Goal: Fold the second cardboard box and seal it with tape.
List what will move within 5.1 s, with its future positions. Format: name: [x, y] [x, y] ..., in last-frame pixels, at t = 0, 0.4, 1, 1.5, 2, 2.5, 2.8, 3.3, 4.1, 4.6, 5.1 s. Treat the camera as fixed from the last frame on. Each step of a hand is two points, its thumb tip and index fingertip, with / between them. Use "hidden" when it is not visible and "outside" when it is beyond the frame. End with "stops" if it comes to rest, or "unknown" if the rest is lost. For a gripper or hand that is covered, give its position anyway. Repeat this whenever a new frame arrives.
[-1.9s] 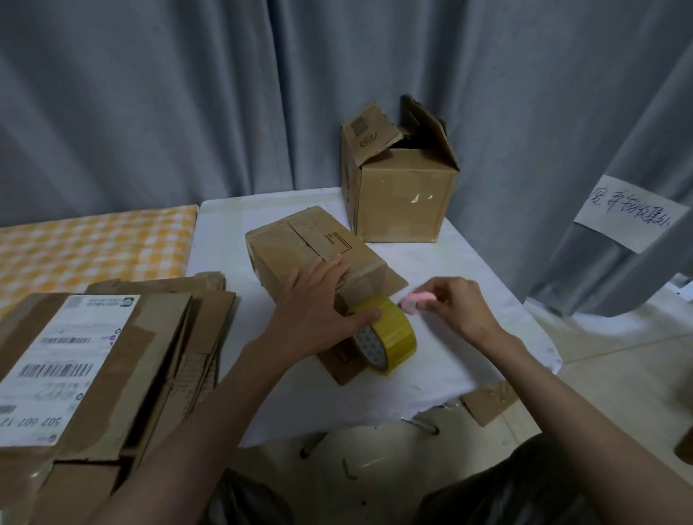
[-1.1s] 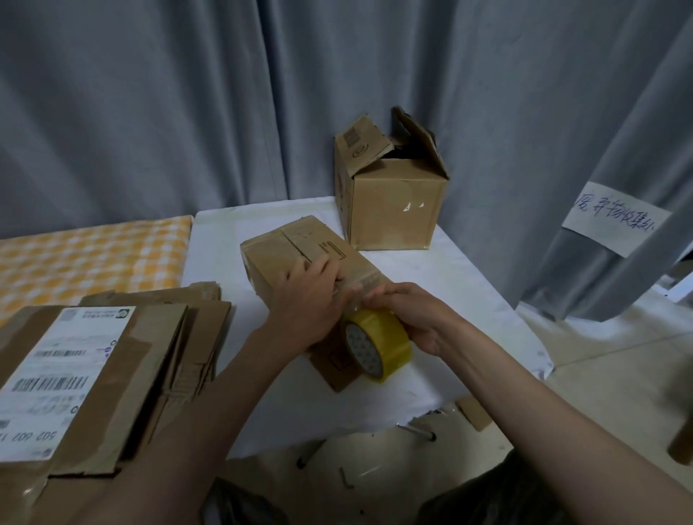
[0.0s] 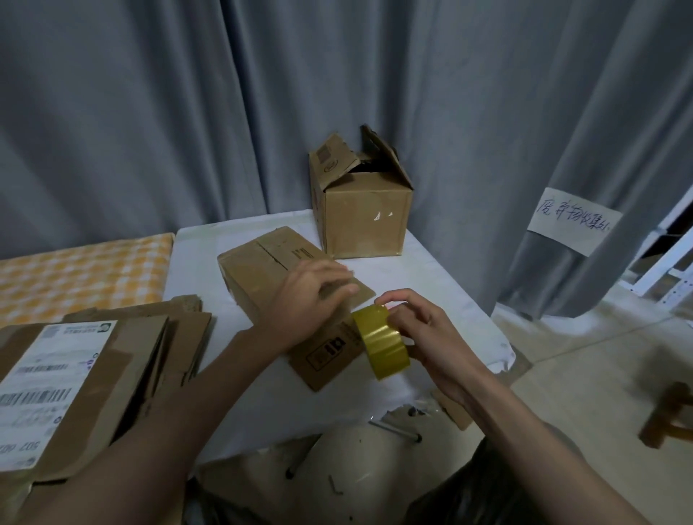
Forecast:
small taped cardboard box: [281, 284] [281, 284] [281, 284] [281, 284] [283, 282] [287, 284] [286, 303] [287, 320] [283, 340] [297, 333] [297, 333]
yellow tape roll: [380, 341] [374, 332] [378, 332] [371, 336] [407, 323] [445, 324] [445, 324] [445, 324] [444, 324] [427, 317] [415, 328]
left hand: [356, 283]/[357, 271] [360, 292]/[362, 299] [351, 298]/[355, 307] [344, 291]/[346, 298] [340, 306]/[335, 283] [286, 338]/[309, 272] [333, 357]/[322, 289] [251, 336]/[240, 321] [301, 334]/[264, 295] [382, 298]/[390, 276] [391, 297]/[398, 287]
right hand: [389, 313]/[374, 305] [369, 331]/[370, 295] [374, 322]/[382, 305] [367, 327]/[375, 313] [404, 334]/[415, 308] [397, 309]/[400, 310] [343, 287]/[351, 301] [350, 290]/[346, 310] [441, 350]/[442, 324] [447, 338]/[438, 325] [439, 345]/[430, 335]

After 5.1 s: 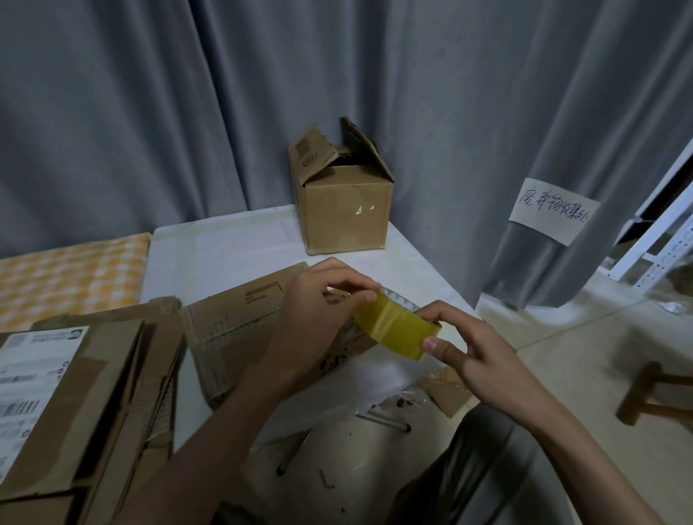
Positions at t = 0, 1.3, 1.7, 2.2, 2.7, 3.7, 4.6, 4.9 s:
small taped cardboard box: [264, 329] [264, 329] [264, 329] [264, 329] [261, 325] [247, 299] stops
yellow tape roll: [395, 323] [383, 366] [383, 364] [384, 364] [375, 356] [345, 346] [351, 351] [352, 351]
small pink box cutter: [365, 296] [365, 296] [365, 296] [365, 296] [365, 296] [365, 296] [364, 294] [374, 282]
left hand: [370, 292]/[377, 282] [298, 242]/[300, 239] [305, 250]/[305, 247] [314, 254]/[313, 242] [333, 324]/[332, 280] [305, 288]/[312, 257] [344, 316]/[310, 256] [344, 317]/[309, 258]
right hand: [420, 338]/[410, 328] [374, 335]/[381, 357] [375, 332]/[377, 347] [375, 331]/[375, 348] [371, 327]/[367, 339] [348, 318]/[343, 330] [364, 289]/[374, 289] [371, 280]/[368, 274]

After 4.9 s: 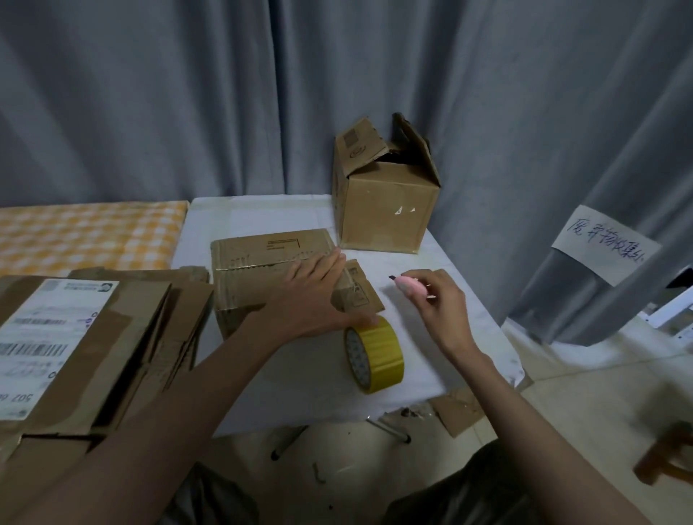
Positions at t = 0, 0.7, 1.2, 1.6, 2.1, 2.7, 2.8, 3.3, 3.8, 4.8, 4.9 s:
yellow tape roll: [374, 354] [373, 355] [373, 355] [373, 355] [373, 355] [383, 365] [386, 364] [386, 341] [385, 335] [416, 336] [425, 334]
small pink box cutter: [410, 287] [375, 298] [370, 300] [404, 295] [406, 299] [410, 305] stops
left hand: [372, 318]/[344, 251] [375, 318]/[345, 251] [374, 317]/[345, 251] [373, 318]/[344, 251] [374, 319]/[344, 250] [363, 291]/[345, 258] [362, 293]/[345, 253] [388, 303]/[380, 295] [387, 292]/[384, 292] [410, 297]/[399, 289] [414, 298]/[392, 268]
right hand: [404, 284]/[401, 277] [377, 298]/[364, 293] [367, 303]/[360, 297] [406, 299]/[396, 294] [370, 302]/[367, 315] [374, 318]/[376, 320] [379, 317]/[383, 318] [389, 303]/[385, 303] [391, 321]/[392, 326] [419, 335]/[420, 317] [428, 337]/[429, 318]

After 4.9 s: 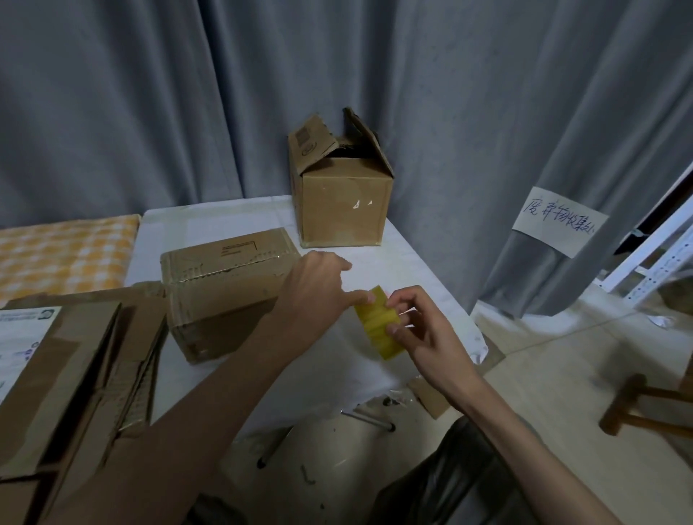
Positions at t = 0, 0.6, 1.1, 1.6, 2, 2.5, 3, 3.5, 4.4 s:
small taped cardboard box: [231, 290] [239, 288] [231, 304] [236, 306] stops
yellow tape roll: [381, 323] [425, 312] [432, 311] stops
left hand: [372, 289]/[351, 262] [320, 297]/[298, 268] [306, 346]/[297, 301] [313, 340]/[294, 307] [316, 330]/[300, 308] [323, 305]/[298, 307] [309, 318]/[302, 280] [308, 327]/[300, 273] [204, 272]/[199, 250]
right hand: [389, 325]/[388, 306] [410, 310]/[408, 293] [316, 244]/[291, 250] [312, 260]/[299, 255] [308, 265]/[300, 259] [312, 252]/[298, 259] [307, 267]/[302, 261] [301, 302]/[304, 262] [287, 295]/[298, 307]

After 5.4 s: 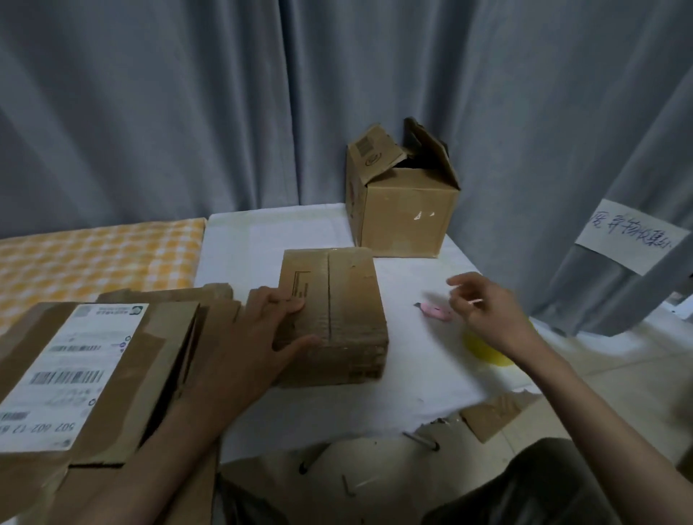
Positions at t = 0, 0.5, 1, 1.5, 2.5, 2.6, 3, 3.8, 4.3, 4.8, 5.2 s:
small taped cardboard box: [330, 314] [344, 314] [342, 319] [342, 319] [342, 319] [342, 319] [342, 319] [341, 313] stops
yellow tape roll: [493, 340] [487, 325] [467, 357] [486, 380] [464, 334] [460, 334] [446, 345] [432, 350] [441, 346] stops
small pink box cutter: [435, 311] [435, 311] [435, 311] [435, 311] hidden hidden hidden hidden hidden [428, 305] [433, 281]
left hand: [317, 336]/[304, 299] [343, 313]/[337, 304] [443, 318]/[460, 310] [420, 325]/[426, 328] [287, 315]/[279, 322] [286, 317]/[276, 324] [288, 326]/[268, 330] [420, 340]/[368, 283] [425, 337]/[368, 294] [440, 336]/[372, 298] [441, 337]/[373, 299]
right hand: [450, 302]/[449, 288] [490, 344]/[482, 326] [479, 370]/[464, 355] [475, 349]/[488, 373] [416, 309]/[456, 315] [414, 311]/[453, 318] [405, 321]/[441, 327] [420, 316]/[416, 331] [412, 318]/[416, 330] [421, 310]/[432, 305] [432, 285]/[432, 276]

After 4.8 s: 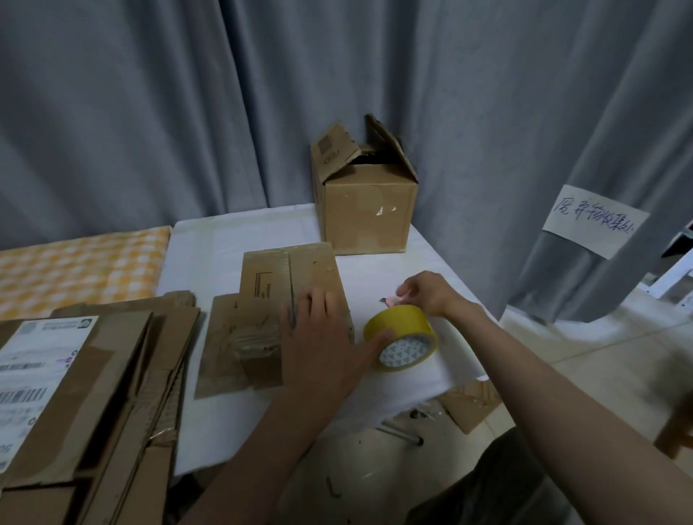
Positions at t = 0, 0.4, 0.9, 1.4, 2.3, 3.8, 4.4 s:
yellow tape roll: [401, 338] [401, 338] [401, 340] [401, 338] [401, 342] [409, 339] [429, 335]
small pink box cutter: [395, 300] [392, 275] [375, 307] [374, 288] hidden hidden hidden
left hand: [393, 330]/[330, 296] [394, 330]/[331, 297] [395, 331]/[334, 292] [394, 330]/[331, 294] [365, 306]/[340, 304] [386, 296]/[388, 305] [406, 291]/[408, 297]
right hand: [387, 305]/[399, 300] [391, 280]/[391, 270] [380, 312]/[366, 314] [385, 293]/[365, 293] [370, 315]/[359, 324] [404, 319]/[407, 313] [427, 324]/[433, 315]

